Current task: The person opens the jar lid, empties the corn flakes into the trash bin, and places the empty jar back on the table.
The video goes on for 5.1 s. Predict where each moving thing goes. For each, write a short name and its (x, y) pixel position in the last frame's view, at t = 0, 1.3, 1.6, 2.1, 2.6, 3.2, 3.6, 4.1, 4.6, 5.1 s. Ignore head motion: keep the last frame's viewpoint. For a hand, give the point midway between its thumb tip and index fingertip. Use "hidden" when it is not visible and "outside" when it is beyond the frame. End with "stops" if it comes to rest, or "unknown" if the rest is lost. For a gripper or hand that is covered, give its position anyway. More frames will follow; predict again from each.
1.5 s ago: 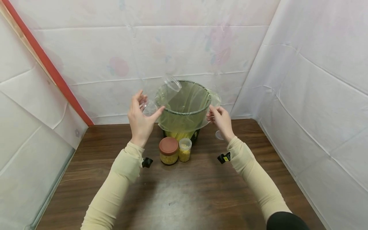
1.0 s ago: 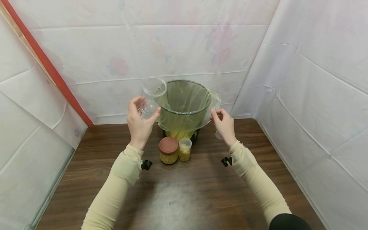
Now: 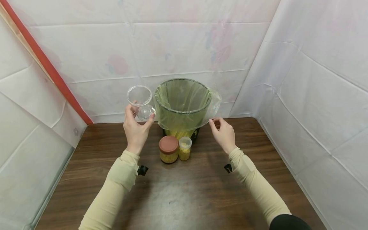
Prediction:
empty clear plastic jar: (142, 103) (142, 118) (139, 122) (136, 126) (133, 129) (131, 130) (130, 131) (126, 131) (125, 133) (123, 134)
left hand: (139, 108) (138, 123) (136, 126) (132, 130) (129, 134) (126, 135) (125, 136) (121, 136) (120, 138) (118, 139)
right hand: (206, 121) (204, 132) (204, 137) (207, 142) (209, 143) (215, 146) unknown

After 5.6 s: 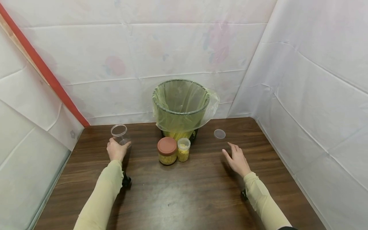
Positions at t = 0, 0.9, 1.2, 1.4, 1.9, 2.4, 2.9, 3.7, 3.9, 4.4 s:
left hand: (116, 141) (105, 137) (106, 141) (110, 143) (122, 145) (132, 144) (134, 145) (137, 145) (139, 145) (146, 143)
right hand: (221, 147) (210, 144) (204, 144) (200, 145) (188, 146) (182, 145) (179, 145) (181, 144) (183, 144) (186, 144)

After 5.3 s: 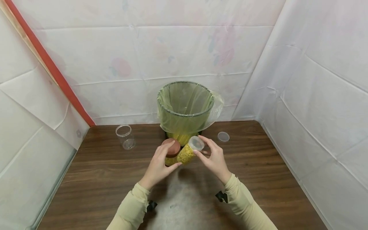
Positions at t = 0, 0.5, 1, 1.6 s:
right hand: (191, 145) (190, 145) (189, 145) (187, 139)

